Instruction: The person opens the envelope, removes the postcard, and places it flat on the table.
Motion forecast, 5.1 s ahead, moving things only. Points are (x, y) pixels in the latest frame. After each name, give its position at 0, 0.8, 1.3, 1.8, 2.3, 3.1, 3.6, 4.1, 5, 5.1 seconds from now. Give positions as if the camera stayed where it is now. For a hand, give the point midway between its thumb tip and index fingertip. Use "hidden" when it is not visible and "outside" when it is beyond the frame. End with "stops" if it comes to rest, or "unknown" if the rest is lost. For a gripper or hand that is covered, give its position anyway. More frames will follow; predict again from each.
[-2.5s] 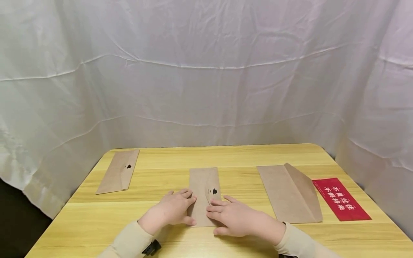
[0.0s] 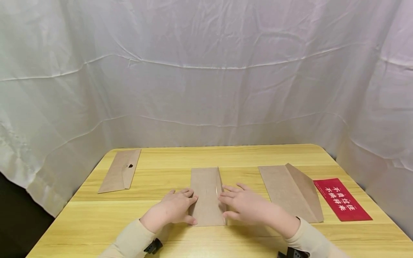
right hand: (222, 206) (229, 201) (228, 198) (226, 194) stops

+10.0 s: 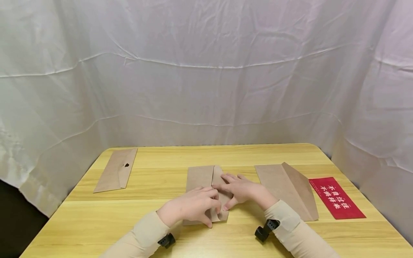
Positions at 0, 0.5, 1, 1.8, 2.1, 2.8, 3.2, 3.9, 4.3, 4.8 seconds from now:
white postcard with printed text: hidden (214, 184) (216, 187) (218, 188) (220, 190) (222, 189) (222, 190) (222, 191) (223, 191) (229, 189)
right hand: (219, 197) (220, 195) (222, 195) (222, 191) (225, 189) (227, 188) (226, 186) (224, 178) (226, 176) (233, 175)

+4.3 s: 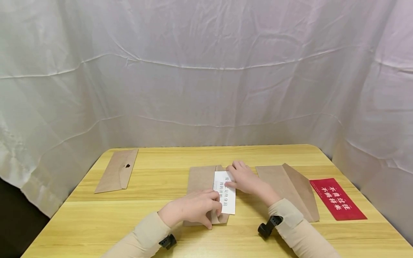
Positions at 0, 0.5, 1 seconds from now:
white postcard with printed text: (224, 192) (230, 189) (237, 187)
right hand: (227, 177) (234, 176) (240, 172)

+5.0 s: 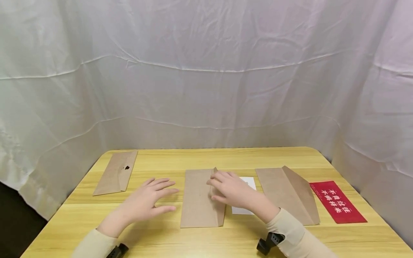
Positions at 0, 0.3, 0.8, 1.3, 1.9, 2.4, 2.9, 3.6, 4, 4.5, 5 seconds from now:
brown paper envelope: (117, 173) (117, 173) (117, 173) (117, 173) (118, 172) (122, 176) (127, 181) (130, 190) (129, 191) (127, 196) (124, 196)

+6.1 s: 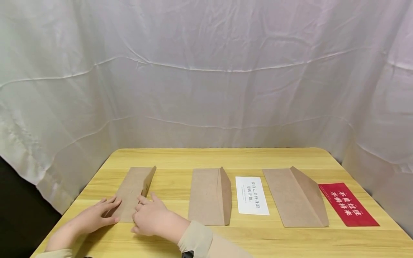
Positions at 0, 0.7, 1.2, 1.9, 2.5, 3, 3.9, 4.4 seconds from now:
left hand: (122, 209) (122, 210) (122, 209) (130, 207) (140, 205) (143, 200) (142, 198) (141, 195)
right hand: (133, 228) (144, 216) (148, 201) (151, 197) stops

